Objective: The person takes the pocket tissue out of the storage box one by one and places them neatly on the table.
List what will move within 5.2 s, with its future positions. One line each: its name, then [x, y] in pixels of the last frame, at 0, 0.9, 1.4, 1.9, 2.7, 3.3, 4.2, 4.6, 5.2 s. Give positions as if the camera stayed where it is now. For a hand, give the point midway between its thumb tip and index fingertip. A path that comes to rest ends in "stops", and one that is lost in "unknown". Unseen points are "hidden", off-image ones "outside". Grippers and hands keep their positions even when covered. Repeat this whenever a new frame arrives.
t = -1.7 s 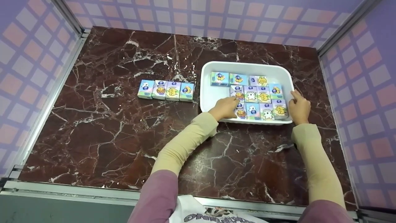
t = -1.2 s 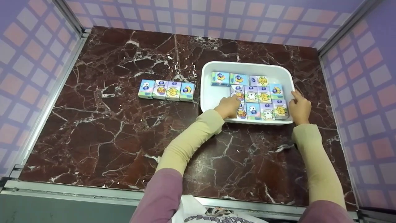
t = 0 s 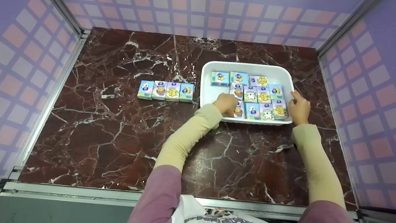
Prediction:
purple tissue pack with orange cartoon: [238, 110] [222, 95] [205, 86] [192, 92] [187, 109] [185, 110] stops
left hand: [229, 111] [214, 95] [199, 87] [187, 90] [181, 107] [178, 107] [188, 101] [202, 97] [231, 99]

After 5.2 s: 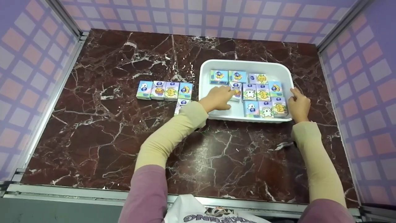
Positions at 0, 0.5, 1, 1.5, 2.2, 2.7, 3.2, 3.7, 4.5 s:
blue tissue pack with white cartoon: [251, 110] [251, 110] [252, 110] [252, 110] [251, 109] [246, 100] [232, 95] [201, 92] [170, 102]
left hand: [230, 97] [241, 105] [248, 109] [248, 106] [245, 108] [238, 99] [226, 94] [198, 91] [165, 99]

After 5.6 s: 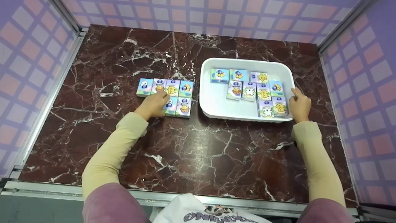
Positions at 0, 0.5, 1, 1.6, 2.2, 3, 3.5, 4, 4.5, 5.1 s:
left hand: [164, 103] [169, 101] [185, 96] [203, 92] [219, 87] [226, 92] [219, 92] [209, 83] stops

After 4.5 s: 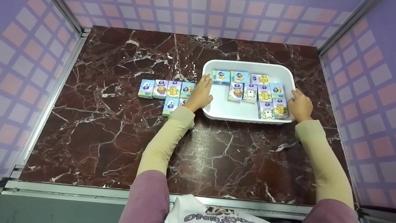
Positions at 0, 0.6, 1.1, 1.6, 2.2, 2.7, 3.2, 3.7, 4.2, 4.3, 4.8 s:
purple tissue pack with white cat: [267, 111] [267, 111] [264, 111] [252, 110] [251, 110] [248, 109] stops
purple tissue pack with yellow cartoon: [280, 108] [280, 109] [277, 109] [267, 110] [265, 111] [262, 111] [259, 111] [258, 111] [261, 110] stops
purple tissue pack with yellow cartoon: [265, 94] [265, 94] [263, 94] [257, 94] stops
purple tissue pack with white cat: [250, 93] [250, 93] [249, 93] [244, 93] stops
purple tissue pack with orange cartoon: [235, 92] [235, 92] [235, 92] [230, 91] [229, 91] [228, 91] stops
blue tissue pack with yellow cartoon: [277, 90] [277, 90] [276, 91] [271, 94] stops
right hand: [290, 91] [274, 88] [268, 97] [261, 99] [260, 102] [259, 107] [256, 104] [252, 105] [267, 101] [272, 97] [291, 91]

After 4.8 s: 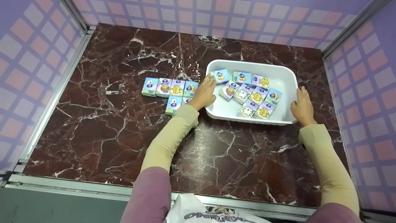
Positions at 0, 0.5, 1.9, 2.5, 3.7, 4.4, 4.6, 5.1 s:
purple tissue pack with white cat: [248, 109] [248, 109] [250, 110] [249, 110] [240, 97] [208, 87] [198, 89] [176, 91]
left hand: [212, 85] [212, 85] [247, 105] [245, 105] [234, 92] [205, 85] [195, 85] [174, 87]

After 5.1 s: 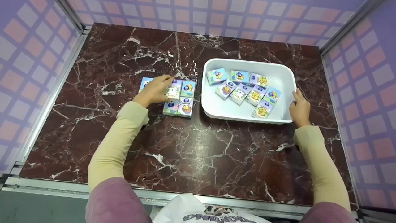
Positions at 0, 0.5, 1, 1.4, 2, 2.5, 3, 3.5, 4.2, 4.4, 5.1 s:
purple tissue pack with white cat: [173, 90] [161, 95] [157, 99] [156, 102] stops
left hand: [171, 87] [157, 92] [152, 96] [153, 99] [152, 100] [153, 100] [154, 100] [172, 95] [210, 90] [215, 89] [221, 89]

